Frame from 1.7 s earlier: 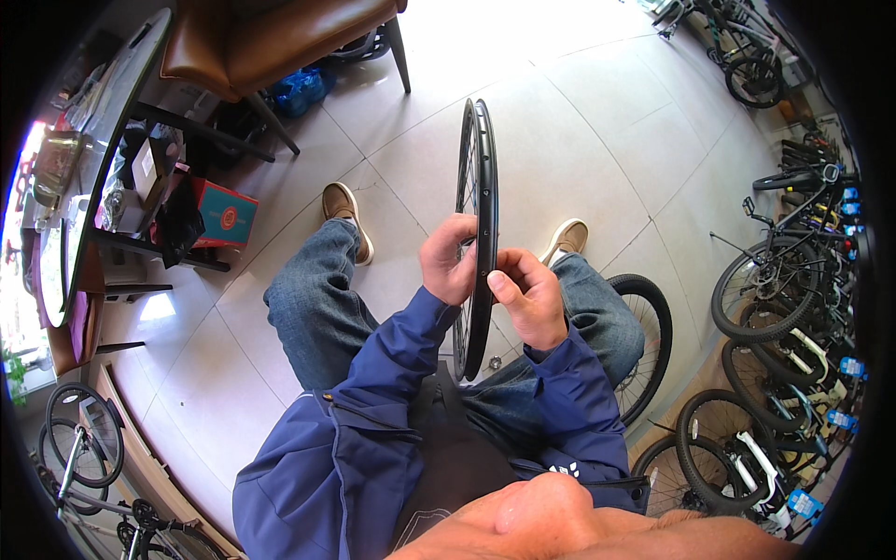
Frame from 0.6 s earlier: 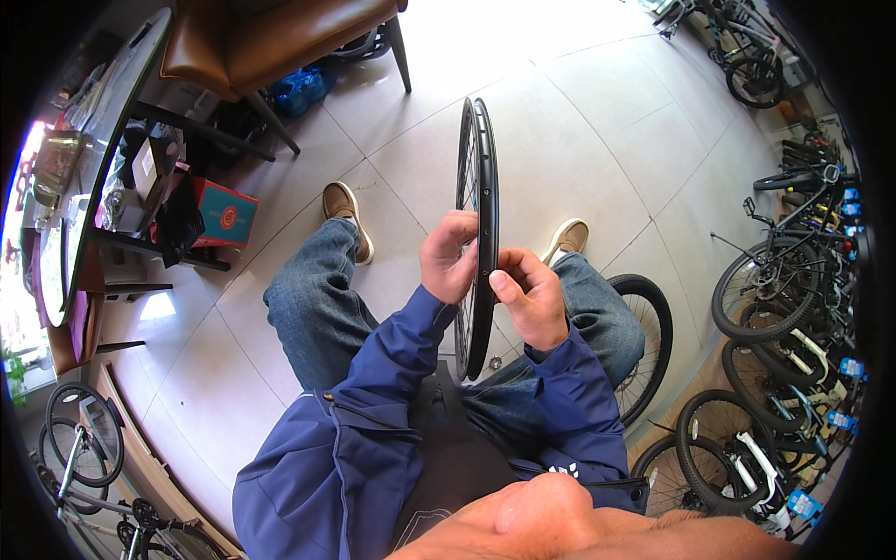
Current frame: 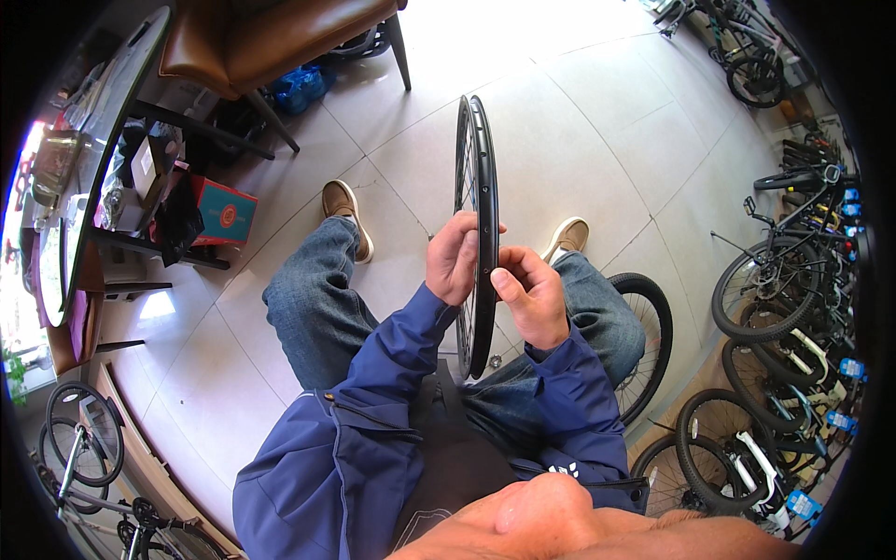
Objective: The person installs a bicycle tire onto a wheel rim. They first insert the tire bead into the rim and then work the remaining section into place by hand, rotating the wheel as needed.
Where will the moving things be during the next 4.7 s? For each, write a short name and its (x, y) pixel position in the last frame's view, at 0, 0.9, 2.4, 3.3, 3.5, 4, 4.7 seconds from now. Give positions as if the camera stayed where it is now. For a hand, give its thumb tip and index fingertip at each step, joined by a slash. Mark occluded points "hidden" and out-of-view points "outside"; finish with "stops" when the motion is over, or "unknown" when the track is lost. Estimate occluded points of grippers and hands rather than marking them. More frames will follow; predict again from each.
black tireless bicycle wheel: (479, 234) (474, 233) (479, 234) (479, 235) (480, 241) (476, 244) (459, 248)
left hand: (483, 238)/(488, 229) (476, 229)/(479, 220) (475, 223)/(484, 216) (478, 224)/(483, 215) (482, 214)/(486, 207) (475, 279)/(477, 252) (469, 270)/(467, 261)
right hand: (494, 272)/(488, 258) (478, 271)/(482, 248) (476, 266)/(477, 255) (476, 262)/(482, 261) (476, 246)/(491, 248) (488, 202)/(488, 188) (458, 229)/(450, 216)

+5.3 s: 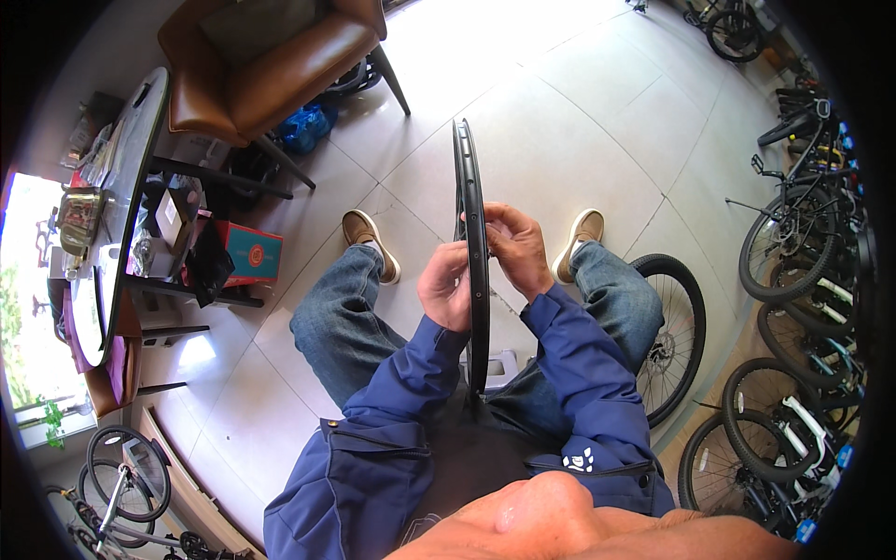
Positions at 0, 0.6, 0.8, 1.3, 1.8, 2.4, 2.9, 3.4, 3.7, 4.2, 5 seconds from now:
right hand: (475, 224)/(471, 216) (472, 228)/(469, 215) (471, 229)/(469, 216) (483, 233)/(480, 220) (481, 246)/(473, 233) (481, 237)/(479, 221) (482, 237)/(478, 225) (482, 234)/(480, 220) (481, 236)/(476, 224) (474, 235)/(469, 224) (492, 222)/(495, 208)

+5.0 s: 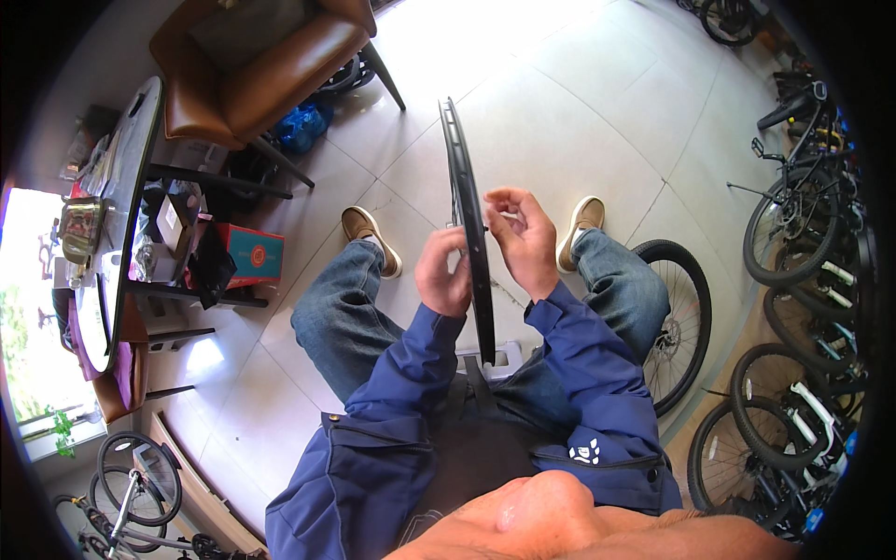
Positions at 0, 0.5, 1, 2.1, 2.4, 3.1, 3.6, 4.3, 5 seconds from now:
left hand: (473, 249)/(469, 241) (462, 234)/(465, 223) (476, 261)/(472, 255) (469, 254)/(468, 243) (477, 258)/(469, 242) (477, 257)/(470, 244) (470, 255)/(470, 243) (475, 247)/(468, 242) (479, 249)/(476, 239)
right hand: (488, 211)/(490, 197) (479, 225)/(476, 205) (471, 226)/(471, 210) (470, 222)/(470, 206) (468, 221)/(468, 204) (468, 222)/(464, 204) (466, 223)/(457, 209) (474, 214)/(468, 202) (477, 215)/(474, 202)

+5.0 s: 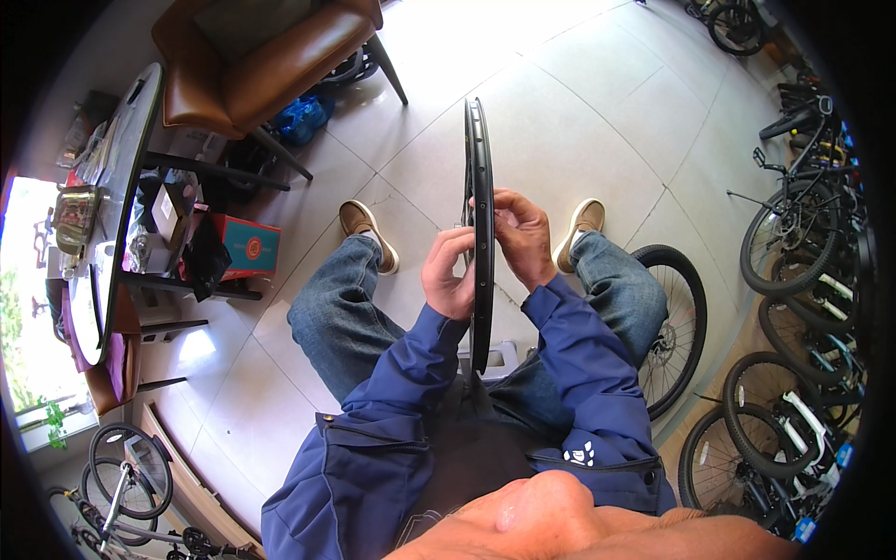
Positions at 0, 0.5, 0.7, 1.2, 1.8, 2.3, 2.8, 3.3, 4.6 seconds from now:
left hand: (481, 250)/(479, 239) (480, 251)/(479, 244) (481, 249)/(478, 241) (483, 251)/(477, 239) (483, 253)/(480, 241) (483, 250)/(481, 240) (482, 244)/(480, 231) (464, 227)/(463, 213) (483, 259)/(484, 248)
right hand: (481, 215)/(478, 202) (480, 218)/(478, 205) (481, 217)/(480, 206) (482, 215)/(479, 196) (484, 219)/(483, 209) (484, 216)/(485, 203) (486, 211)/(498, 189) (483, 271)/(471, 253) (482, 223)/(481, 213)

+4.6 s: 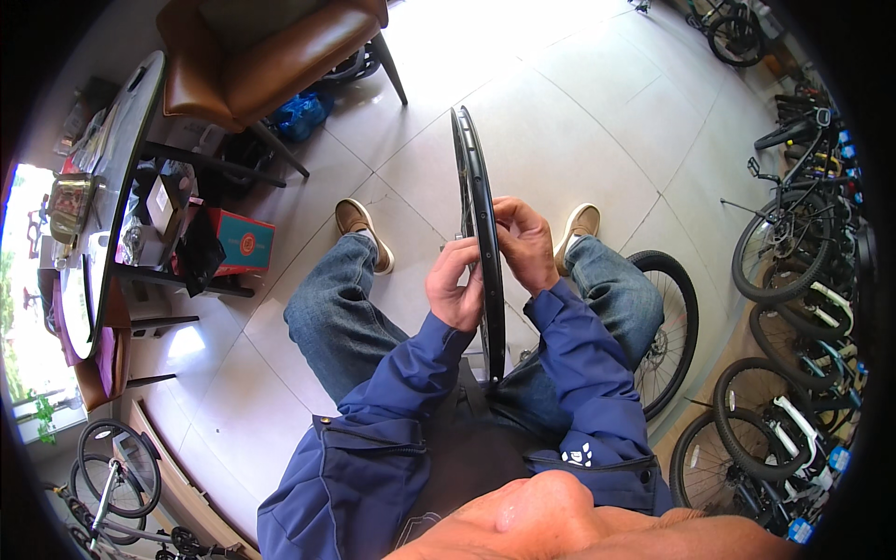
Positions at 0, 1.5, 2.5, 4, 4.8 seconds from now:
left hand: (483, 260)/(485, 249) (503, 283)/(501, 267) (482, 256)/(479, 245) (486, 257)/(490, 248) (474, 255)/(481, 226)
right hand: (484, 224)/(483, 214) (485, 205)/(497, 201) (478, 219)/(474, 207) (488, 227)/(488, 216) (497, 237)/(492, 224)

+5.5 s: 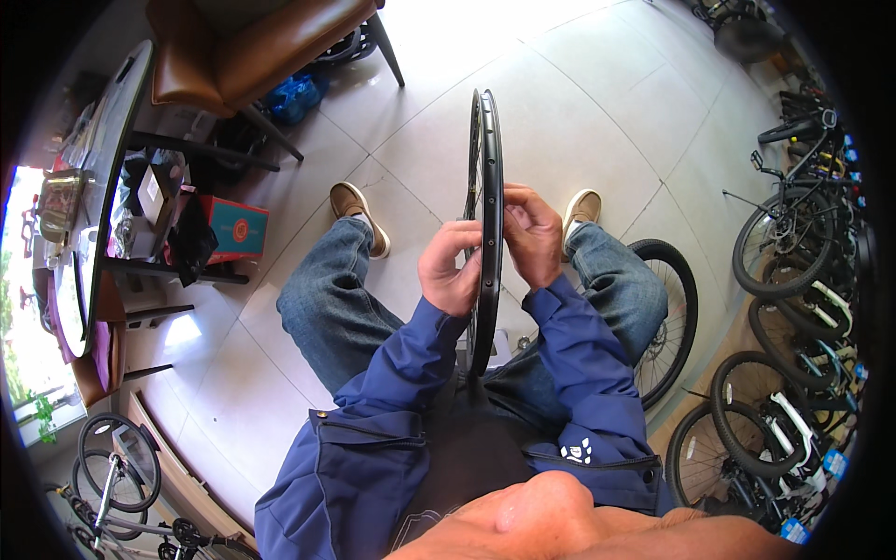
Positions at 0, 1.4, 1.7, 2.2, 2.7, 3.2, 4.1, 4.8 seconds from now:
black tireless bicycle wheel: (484, 228) (483, 227) (479, 228) (478, 229) (481, 227) (487, 228) (481, 224) (481, 208)
left hand: (488, 249)/(486, 238) (483, 245)/(482, 233) (481, 242)/(479, 230) (484, 246)/(481, 234) (487, 247)/(482, 234) (488, 248)/(488, 236) (518, 197)/(512, 196) (539, 181)/(541, 171)
right hand: (492, 208)/(491, 196) (485, 204)/(485, 185) (484, 206)/(488, 191) (478, 208)/(481, 192) (482, 207)/(483, 189) (485, 209)/(492, 195) (506, 267)/(529, 215) (574, 227)/(582, 186)

